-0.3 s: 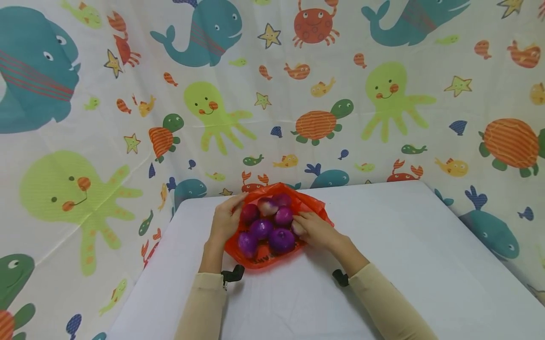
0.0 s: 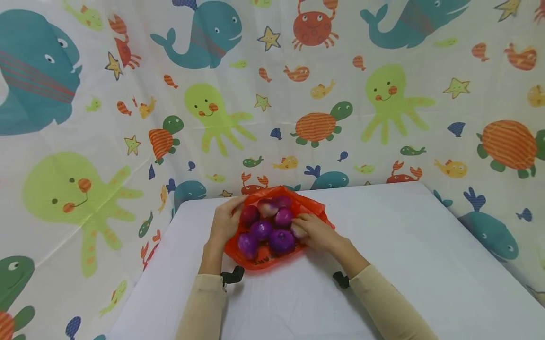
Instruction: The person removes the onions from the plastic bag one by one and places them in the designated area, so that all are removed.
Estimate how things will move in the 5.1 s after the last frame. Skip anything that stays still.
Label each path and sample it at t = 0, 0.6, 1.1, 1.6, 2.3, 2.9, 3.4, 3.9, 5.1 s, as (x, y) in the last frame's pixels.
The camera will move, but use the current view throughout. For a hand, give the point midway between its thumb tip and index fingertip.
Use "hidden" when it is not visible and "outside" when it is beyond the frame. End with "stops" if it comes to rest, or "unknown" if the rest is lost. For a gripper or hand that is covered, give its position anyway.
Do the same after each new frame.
white onion with purple base: (299, 229) (302, 213) (317, 199) (333, 198) (355, 198) (377, 198) (390, 202) (401, 207) (410, 209)
right hand: (290, 231) (294, 215) (308, 200) (324, 197) (349, 195) (374, 196) (389, 200) (400, 206) (409, 198)

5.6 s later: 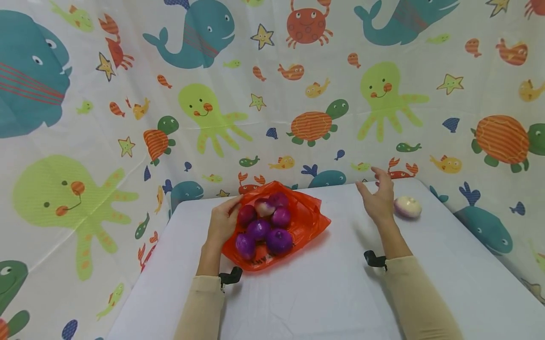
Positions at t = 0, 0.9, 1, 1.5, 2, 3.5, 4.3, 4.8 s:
large dark purple onion: (279, 241) (279, 241) (279, 241) (279, 241) (279, 241) (283, 225) (305, 201) (314, 199)
right hand: (362, 175) (310, 188) (306, 191) (289, 203) (276, 223) (277, 228) (298, 203) (307, 200)

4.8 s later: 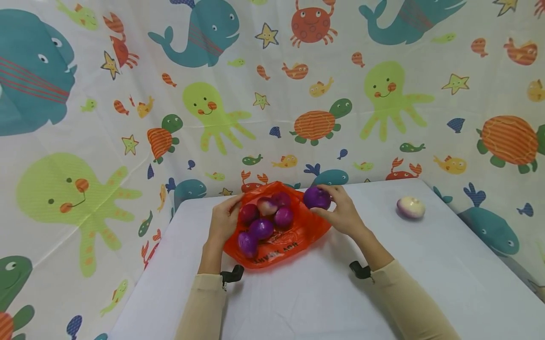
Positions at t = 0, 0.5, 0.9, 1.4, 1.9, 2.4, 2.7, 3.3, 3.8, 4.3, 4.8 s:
large dark purple onion: (317, 198) (335, 190) (350, 191) (367, 190) (376, 193) (380, 195) (383, 195) (389, 198) (388, 201) (386, 203) (387, 207)
right hand: (310, 199) (330, 190) (344, 190) (362, 189) (371, 190) (376, 193) (378, 193) (385, 196) (384, 199) (382, 202) (383, 207)

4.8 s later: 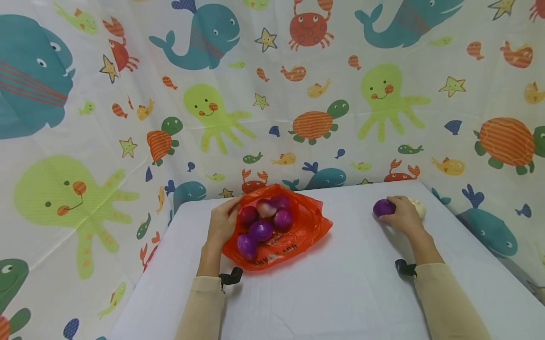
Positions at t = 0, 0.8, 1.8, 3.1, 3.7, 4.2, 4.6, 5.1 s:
right hand: (382, 208) (381, 207) (373, 198) (311, 197) (293, 205) (283, 213) (276, 215) (272, 216)

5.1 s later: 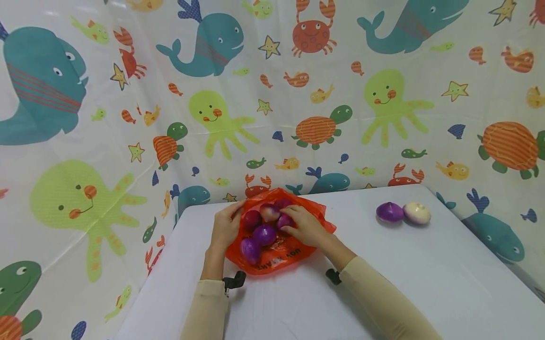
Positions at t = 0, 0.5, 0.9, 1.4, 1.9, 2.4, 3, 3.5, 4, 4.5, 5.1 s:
small magenta onion: (285, 224) (285, 225) (286, 226) (284, 230) (286, 232) (291, 225) (295, 210) (310, 203) (323, 200) (339, 199) (346, 202)
right hand: (276, 221) (274, 225) (276, 227) (275, 232) (276, 235) (281, 228) (288, 213) (301, 207) (315, 204) (331, 200) (339, 202)

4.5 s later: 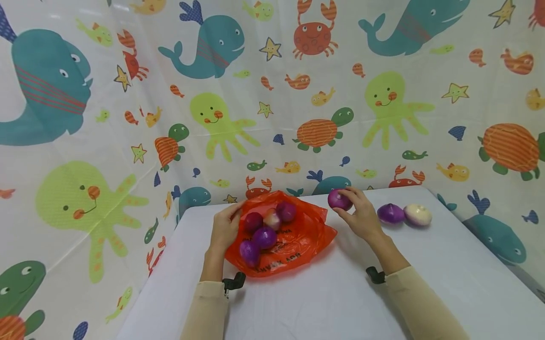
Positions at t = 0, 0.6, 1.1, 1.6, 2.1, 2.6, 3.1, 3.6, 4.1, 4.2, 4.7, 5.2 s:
small magenta onion: (340, 200) (346, 203) (354, 206) (356, 206) (357, 209) (359, 212) (365, 211) stops
right hand: (332, 202) (340, 204) (347, 205) (349, 206) (352, 208) (353, 210) (361, 209) (360, 210) (358, 211) (358, 211) (354, 208) (325, 198)

